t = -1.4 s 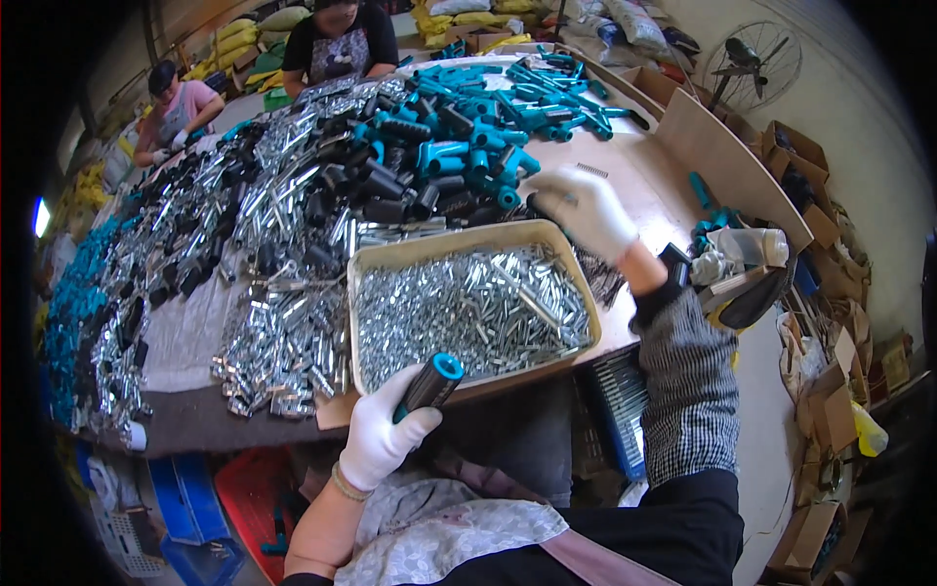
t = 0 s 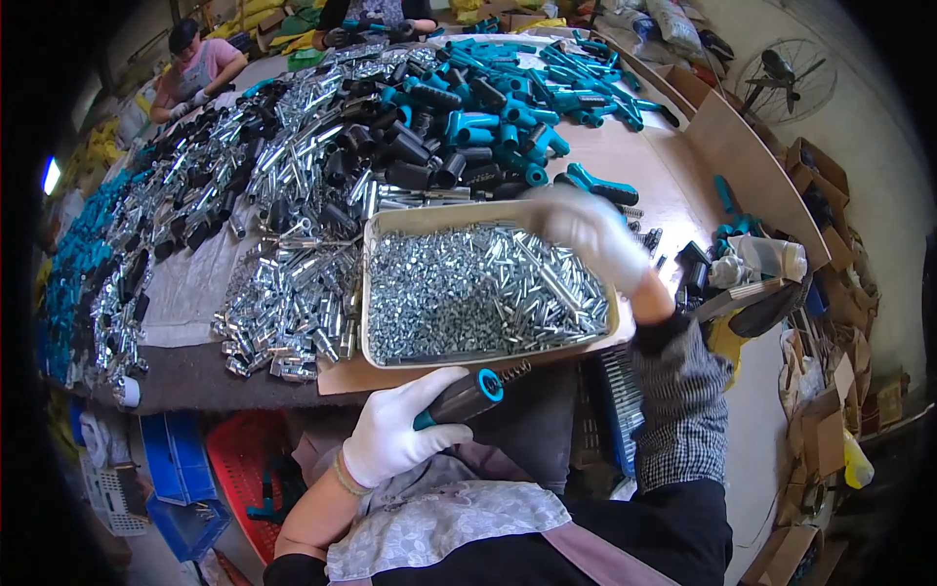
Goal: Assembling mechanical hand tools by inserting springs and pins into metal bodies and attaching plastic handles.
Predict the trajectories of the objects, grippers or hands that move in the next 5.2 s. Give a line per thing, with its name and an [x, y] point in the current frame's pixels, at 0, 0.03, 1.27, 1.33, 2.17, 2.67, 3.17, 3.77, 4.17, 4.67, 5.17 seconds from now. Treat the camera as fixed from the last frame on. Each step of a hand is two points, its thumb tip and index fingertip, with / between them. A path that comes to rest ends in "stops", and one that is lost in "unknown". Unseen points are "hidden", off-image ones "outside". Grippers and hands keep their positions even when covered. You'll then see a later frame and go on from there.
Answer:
teal tube with metal barrel: [451, 406] [453, 402] [351, 471] [353, 472] [341, 471] [332, 470] [358, 497] [368, 488] [399, 428] [397, 445] [409, 463]
black plastic grip sleeve: [461, 400] [463, 396] [381, 452] [384, 456] [362, 453] [347, 459] [384, 491] [394, 480] [432, 466] hidden hidden
short dark coil spring: [512, 372] [515, 371] [418, 439] hidden hidden hidden hidden hidden hidden hidden hidden
teal pistol-grip handle: [603, 186] [600, 192] [457, 444] [443, 457] [379, 455] [356, 458] [405, 503] [429, 479] [438, 511] [470, 466] [481, 476]
short chrome nozzle fitting: hidden hidden hidden hidden hidden hidden hidden hidden hidden [335, 434] [352, 459]
left hand: [470, 435]/[458, 371] [472, 435]/[459, 369] [381, 483]/[368, 430] [379, 484]/[368, 433] [366, 485]/[355, 455] [361, 478]/[352, 459] [376, 496]/[373, 476] [375, 493]/[370, 479] [299, 348]/[302, 323] [332, 440]/[334, 416] [350, 469]/[352, 454]
right hand: [544, 234]/[533, 215] [560, 189]/[555, 164] [484, 443]/[461, 403] [475, 464]/[449, 423] [435, 454]/[418, 382] [438, 436]/[410, 403] [431, 425]/[399, 412] [421, 409]/[426, 412] [396, 450]/[391, 436] [395, 463]/[379, 415] [401, 480]/[393, 449]

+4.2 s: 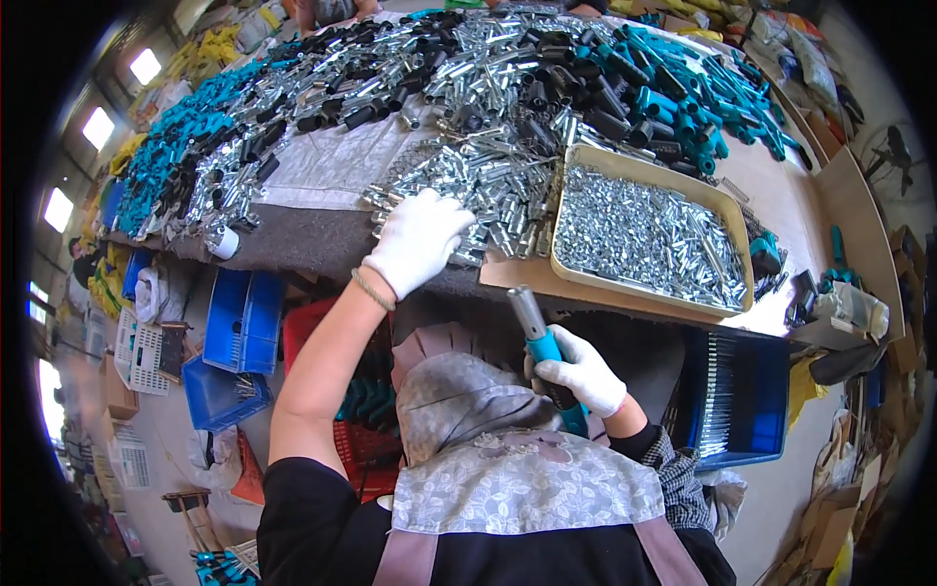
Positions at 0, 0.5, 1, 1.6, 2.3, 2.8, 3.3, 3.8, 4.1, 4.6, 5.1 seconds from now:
teal tube with metal barrel: [540, 341] [534, 357] [538, 378] [535, 377] [544, 379] [544, 369] [546, 364] [615, 348] [549, 350] hidden hidden
black plastic grip sleeve: [559, 387] hidden hidden [552, 385] [568, 383] [563, 380] [566, 377] [558, 365] [528, 365] hidden hidden
teal pistol-grip handle: [575, 422] [621, 383] [630, 393] [640, 388] [633, 376] [652, 383] [662, 375] [498, 388] [492, 388] [514, 405] [524, 397]
short chrome nozzle fitting: hidden [483, 327] [493, 355] [480, 354] [503, 365] [493, 348] [499, 347] [676, 324] hidden hidden hidden
left hand: [458, 241]/[470, 219] [482, 330]/[485, 310] [484, 367]/[497, 350] [479, 368]/[491, 340] [494, 387]/[512, 359] [512, 380]/[516, 335] [525, 377]/[521, 344] [498, 428]/[516, 358] [494, 397]/[505, 357] [526, 397]/[524, 374] [529, 398]/[529, 371]
right hand: [534, 360]/[525, 349] [525, 374]/[526, 323] [526, 392]/[525, 362] [527, 390]/[529, 363] [539, 400]/[534, 375] [537, 392]/[539, 371] [544, 388]/[549, 366] [705, 322]/[667, 312] [572, 322]/[563, 326] [529, 371]/[528, 363] [527, 344]/[526, 338]

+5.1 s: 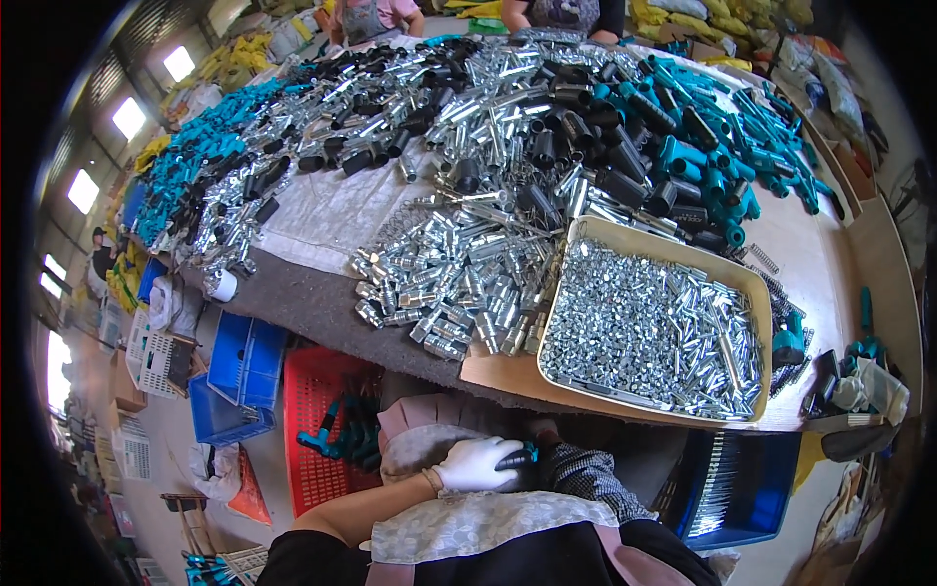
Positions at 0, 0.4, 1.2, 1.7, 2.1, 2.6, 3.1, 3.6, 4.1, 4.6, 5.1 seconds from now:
teal pistol-grip handle: [518, 459] [520, 450] [519, 439] [517, 430] [277, 407] [342, 433] hidden hidden hidden hidden hidden
long slotted steel tube: hidden hidden hidden hidden hidden hidden hidden hidden [398, 231] [415, 378] [462, 473]
wide steel sleeve: hidden hidden hidden hidden hidden hidden hidden hidden [587, 193] [502, 411] [422, 454]
left hand: [515, 474]/[519, 446] [519, 470]/[518, 444] [528, 448]/[526, 436] [501, 447]/[504, 424] [290, 435]/[288, 421] [339, 427]/[342, 419] [488, 265]/[489, 249] [499, 259]/[494, 244] [370, 264]/[369, 240] [464, 423]/[452, 380] [458, 492]/[452, 438]
right hand: [530, 398]/[531, 391] [513, 379]/[514, 374] [527, 406]/[530, 399] [553, 384]/[546, 380] [584, 413]/[578, 408] [527, 439]/[517, 434] [545, 186]/[538, 183] [582, 182]/[592, 177] [600, 179]/[611, 174] [544, 431]/[539, 413] [532, 411]/[529, 395]

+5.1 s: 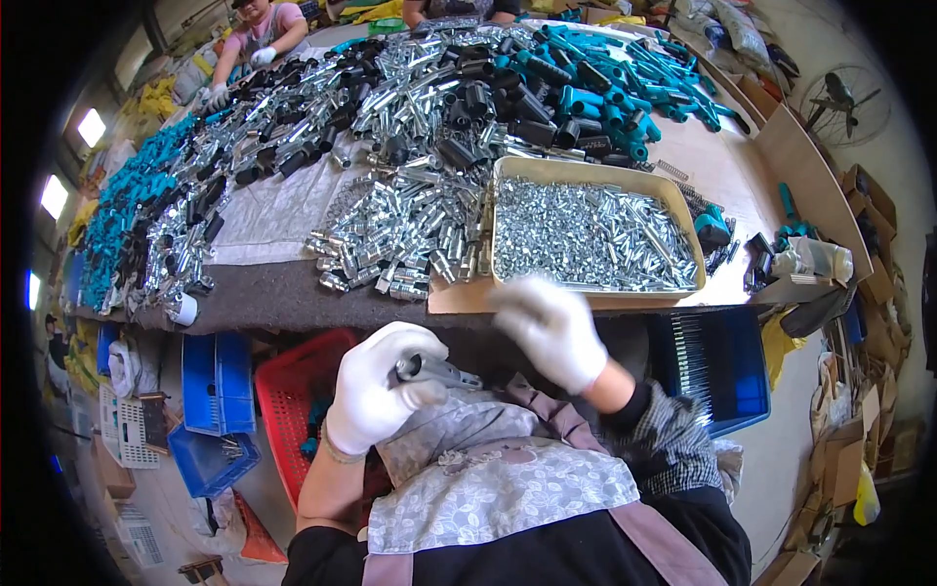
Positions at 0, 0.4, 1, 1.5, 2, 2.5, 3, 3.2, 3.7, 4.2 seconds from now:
long slotted steel tube: [457, 377] [451, 364] [441, 361] [505, 260] [520, 257] [535, 254] [529, 255] [537, 256] [531, 254] [527, 255]
wide steel sleeve: [416, 368] [406, 351] [390, 344] [453, 271] [475, 270] [498, 270] [489, 270] [494, 273] [489, 271] [486, 270]
long thin wire coil spring: hidden hidden [548, 166] [578, 174] [601, 178] [586, 202] [572, 192] [590, 197] [573, 190] [557, 177]
left hand: [458, 393]/[439, 348] [433, 360]/[418, 337] [401, 347]/[393, 316] [463, 276]/[460, 255] [557, 238]/[573, 160] [552, 192]/[558, 196] [538, 181]/[543, 190] [558, 205]/[564, 176] [538, 187]/[543, 195] [521, 165]/[531, 167]
right hand: [501, 313]/[494, 301] [519, 217]/[543, 211] [569, 163]/[570, 165] [617, 180]/[612, 177] [625, 206]/[616, 200] [607, 232]/[618, 211] [606, 216]/[611, 189] [629, 199]/[594, 199] [613, 222]/[604, 192] [605, 205]/[591, 186]

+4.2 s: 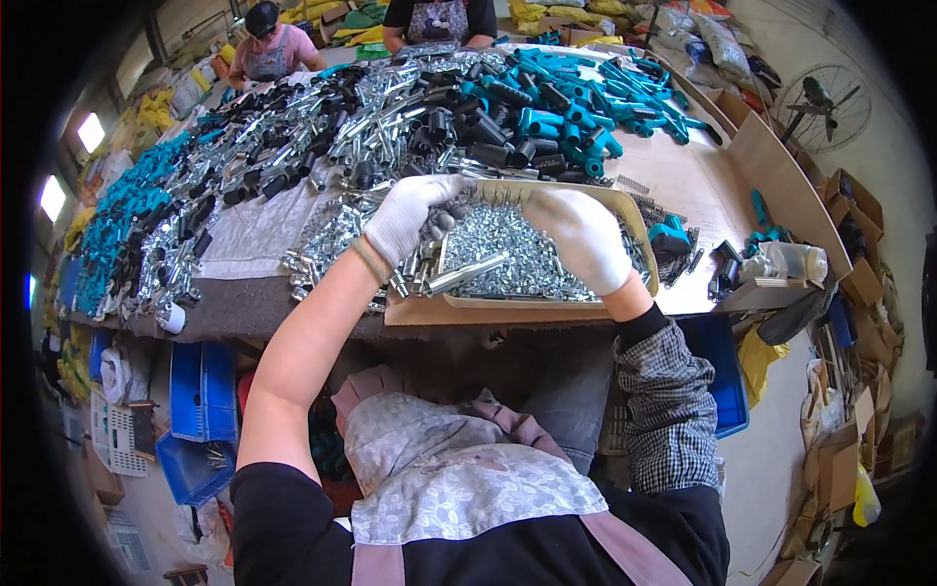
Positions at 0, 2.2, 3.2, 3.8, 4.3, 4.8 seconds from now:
long thin wire coil spring: [501, 195] [510, 180] [514, 193] [514, 195] [524, 190] [502, 304]
left hand: [466, 186]/[478, 187] [472, 183]/[476, 177] [504, 206]/[497, 157] [503, 214]/[498, 200] [487, 200]/[481, 187] [457, 283]/[456, 261]
right hand: [548, 219]/[533, 202] [543, 199]/[546, 179] [538, 207]/[538, 203] [532, 214]/[535, 195] [561, 202]/[564, 178] [543, 316]/[529, 299]

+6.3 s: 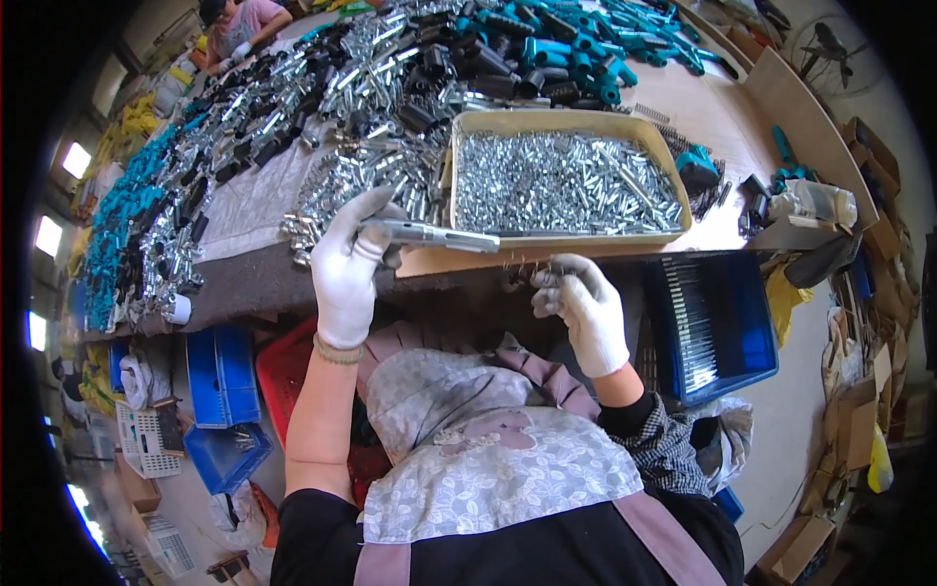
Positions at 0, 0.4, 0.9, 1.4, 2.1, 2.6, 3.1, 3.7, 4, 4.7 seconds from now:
long slotted steel tube: [463, 240] [498, 313] [520, 348] [518, 353] [499, 367] [484, 365] [486, 311] [438, 311] [432, 319] [462, 352]
wide steel sleeve: [403, 231] [456, 304] [500, 350] [492, 358] [472, 372] [453, 372] [458, 339] [411, 338] [398, 346] [421, 367]
long thin wire coil spring: [524, 267] [532, 315] hidden hidden hidden hidden [511, 281] [458, 286] [455, 294] [490, 336]
long steel firing pin: hidden hidden hidden hidden hidden hidden [528, 319] [473, 343] [508, 308] [509, 335]
left hand: [387, 220]/[392, 195] [453, 289]/[453, 276] [515, 365]/[517, 333] [499, 369]/[500, 349] [482, 382]/[480, 364] [465, 381]/[465, 360] [475, 356]/[463, 320] [425, 344]/[423, 324] [421, 352]/[413, 322] [443, 374]/[438, 348]
right hand: [566, 273]/[550, 260] [543, 321]/[531, 306] [544, 336]/[523, 341] [692, 320]/[689, 315] [693, 383]/[692, 381] [686, 388]/[691, 382] [540, 322]/[537, 307] [475, 355]/[469, 338] [527, 318]/[524, 311] [516, 341]/[511, 332]

